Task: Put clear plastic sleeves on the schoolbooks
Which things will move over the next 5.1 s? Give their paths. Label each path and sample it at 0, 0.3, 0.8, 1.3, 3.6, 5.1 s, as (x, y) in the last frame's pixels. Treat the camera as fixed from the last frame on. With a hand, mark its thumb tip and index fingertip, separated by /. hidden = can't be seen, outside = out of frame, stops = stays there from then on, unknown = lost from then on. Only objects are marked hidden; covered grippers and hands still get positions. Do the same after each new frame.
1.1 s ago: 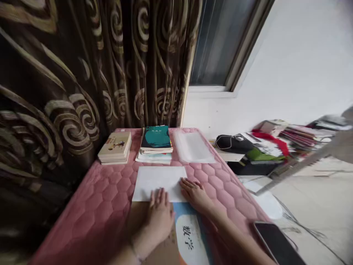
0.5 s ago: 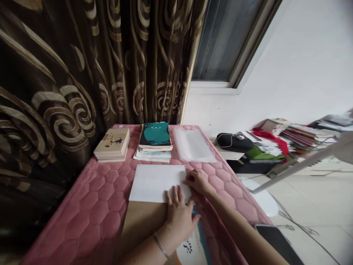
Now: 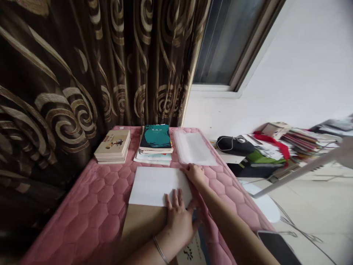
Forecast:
clear plastic book sleeve: (163, 188) (163, 189) (163, 188) (165, 189) (156, 188) (142, 196)
left hand: (198, 220)/(196, 200) (203, 220)/(194, 202) (200, 220)/(195, 199) (165, 182)/(163, 172) (138, 171)/(134, 170) (136, 182)/(144, 183)
right hand: (183, 168)/(187, 171) (188, 189)/(193, 187) (183, 169)/(189, 171) (183, 167)/(186, 167) (216, 228)/(214, 220) (158, 180)/(158, 175)

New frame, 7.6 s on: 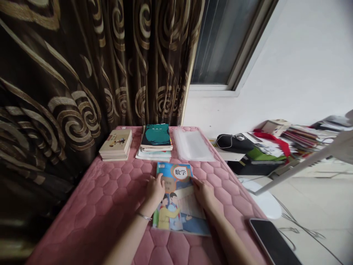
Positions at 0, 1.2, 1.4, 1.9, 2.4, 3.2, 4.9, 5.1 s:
blue math textbook: (179, 197) (171, 197) (172, 197) (171, 198) (173, 197) (177, 200) (173, 196) (173, 197)
clear plastic book sleeve: (179, 197) (171, 197) (172, 196) (171, 197) (172, 197) (175, 200) (173, 196) (174, 197)
left hand: (161, 180)/(161, 174) (205, 242)/(201, 213) (202, 239)/(201, 211) (198, 238)/(200, 211) (182, 222)/(180, 199) (167, 218)/(162, 196) (160, 193)/(149, 175) (161, 192)/(150, 176)
right hand: (196, 182)/(189, 177) (188, 187)/(184, 179) (184, 188)/(184, 177) (174, 187)/(169, 176) (170, 179)/(168, 168) (149, 181)/(150, 170) (183, 190)/(188, 192) (184, 190)/(188, 195)

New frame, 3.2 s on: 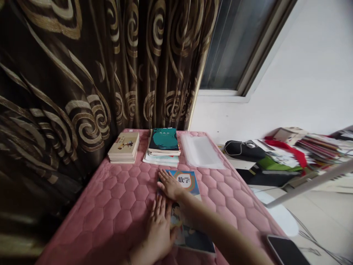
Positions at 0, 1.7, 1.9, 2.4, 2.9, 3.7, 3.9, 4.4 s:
blue math textbook: (185, 208) (181, 202) (181, 204) (186, 174) (172, 203) (174, 207) stops
clear plastic book sleeve: (185, 208) (183, 204) (184, 205) (189, 175) (175, 205) stops
left hand: (176, 226)/(170, 202) (168, 199)/(157, 179) (169, 198)/(158, 180) (164, 173)/(161, 176) (154, 182)/(153, 182) (174, 200)/(178, 187) (172, 201)/(177, 189) (150, 223)/(157, 215)
right hand: (158, 185)/(158, 174) (193, 197)/(198, 200) (194, 198)/(199, 203) (206, 183)/(200, 176) (181, 233)/(172, 227) (186, 242)/(174, 233) (186, 243)/(177, 232) (192, 224)/(186, 225)

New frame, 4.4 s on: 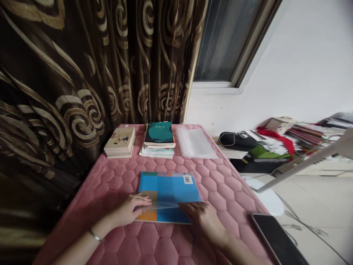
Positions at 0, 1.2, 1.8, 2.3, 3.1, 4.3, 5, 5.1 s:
blue math textbook: (170, 196) (170, 199) (170, 199) (168, 197) (169, 197) (172, 201) (171, 206) (172, 206)
clear plastic book sleeve: (170, 194) (164, 154) (165, 155) (166, 158) (166, 161) (166, 161) (167, 163) (167, 164)
left hand: (146, 210)/(153, 204) (146, 171)/(143, 168) (143, 169)/(143, 169) (143, 168)/(141, 168) (152, 202)/(152, 210) (175, 229)/(177, 216) unknown
right hand: (184, 208)/(179, 210) (184, 138)/(185, 141) (184, 140)/(187, 135) (187, 230)/(177, 211) (193, 207)/(190, 213) (169, 190)/(162, 179) (156, 192)/(155, 179) (153, 194)/(151, 179)

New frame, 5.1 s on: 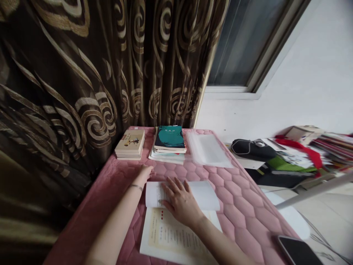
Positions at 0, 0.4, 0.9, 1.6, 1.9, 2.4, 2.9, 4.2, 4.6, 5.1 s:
blue math textbook: (182, 215) (183, 215) (184, 217) (184, 222) (185, 220) (185, 220) (185, 223) (185, 218) (183, 214) (182, 215)
left hand: (155, 163)/(155, 165) (160, 167)/(159, 164) (160, 181)/(157, 171) (158, 179)/(156, 170) (159, 180)/(156, 170) (159, 180)/(157, 171) (158, 179)/(156, 171) stops
right hand: (164, 201)/(162, 185) (168, 191)/(167, 178) (167, 195)/(164, 183) (164, 201)/(163, 190) (165, 200)/(163, 189) (164, 200)/(162, 188) (161, 203)/(163, 192) (165, 195)/(165, 183) (197, 181)/(201, 171) (207, 177)/(208, 173)

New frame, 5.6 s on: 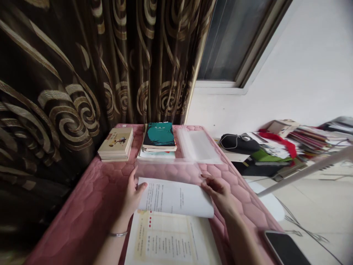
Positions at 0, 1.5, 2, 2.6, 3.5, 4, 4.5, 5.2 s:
right hand: (202, 183)/(201, 177) (201, 183)/(206, 193) (201, 184)/(203, 189) (204, 183)/(209, 185) (204, 185)/(205, 192) (206, 185)/(207, 193) (208, 185)/(208, 192) (206, 188)/(205, 184)

